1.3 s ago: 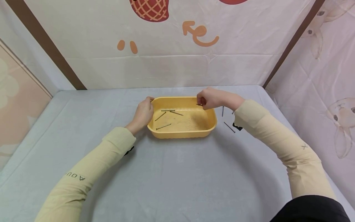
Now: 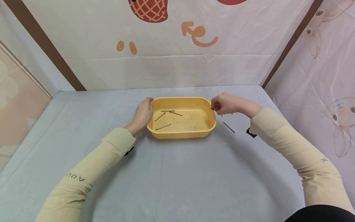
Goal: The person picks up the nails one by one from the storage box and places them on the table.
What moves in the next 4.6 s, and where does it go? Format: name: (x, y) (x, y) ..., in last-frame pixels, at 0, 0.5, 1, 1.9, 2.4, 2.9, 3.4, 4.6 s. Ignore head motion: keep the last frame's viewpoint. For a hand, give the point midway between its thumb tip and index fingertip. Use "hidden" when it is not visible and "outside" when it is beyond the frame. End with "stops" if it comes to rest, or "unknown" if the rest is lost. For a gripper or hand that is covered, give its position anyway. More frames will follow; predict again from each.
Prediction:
dark metal nail: (215, 110) (222, 112) (230, 115) (238, 120) (240, 123) (242, 125) stops
right hand: (208, 111) (215, 114) (221, 116) (227, 119) (231, 121) (232, 122) (234, 123) (235, 124)

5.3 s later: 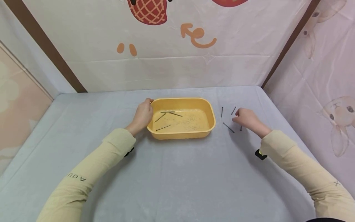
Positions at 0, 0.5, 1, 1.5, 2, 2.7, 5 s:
right hand: (228, 117) (217, 113) (206, 109) (200, 109) stops

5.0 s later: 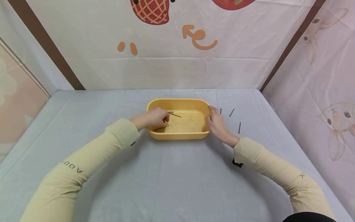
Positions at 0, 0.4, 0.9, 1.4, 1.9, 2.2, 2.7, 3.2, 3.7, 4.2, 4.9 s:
dark metal nail: (164, 127) (164, 127) (166, 127) (166, 127) (166, 125) (166, 124) (164, 122) (162, 119) (158, 113) (155, 107) (146, 101)
left hand: (159, 124) (157, 126) (156, 127) (156, 127) (157, 124) (157, 125) (156, 123) (153, 120) (151, 115) (147, 108) (140, 102)

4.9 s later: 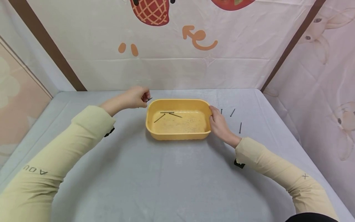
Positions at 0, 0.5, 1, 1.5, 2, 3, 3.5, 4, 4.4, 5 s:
dark metal nail: (146, 102) (142, 103) (138, 103) (136, 104) (134, 105) (131, 113) (131, 116) stops
left hand: (140, 102) (136, 103) (133, 102) (130, 102) (127, 103) (124, 111) (123, 115) (123, 117) (123, 115) (124, 107)

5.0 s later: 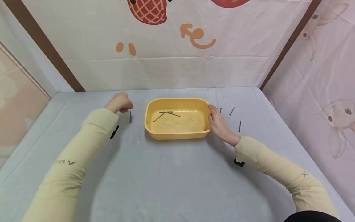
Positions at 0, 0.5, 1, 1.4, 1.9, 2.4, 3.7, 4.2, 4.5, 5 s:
left hand: (122, 107) (126, 100) (131, 99) (136, 97) (143, 96) (151, 96) (170, 101) (173, 103) (175, 105) (176, 109)

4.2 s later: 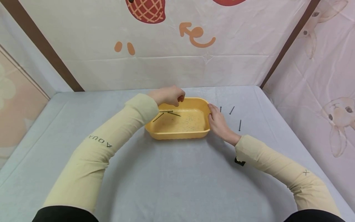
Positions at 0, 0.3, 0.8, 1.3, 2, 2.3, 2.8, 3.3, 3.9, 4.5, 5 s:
dark metal nail: (174, 114) (174, 114) (174, 114) (174, 114) (174, 114) (178, 115) hidden hidden hidden (185, 110) (186, 111)
left hand: (172, 103) (174, 105) (175, 109) (174, 111) (171, 112) (170, 112) (171, 112) (171, 110) (172, 109) (173, 108) (175, 111)

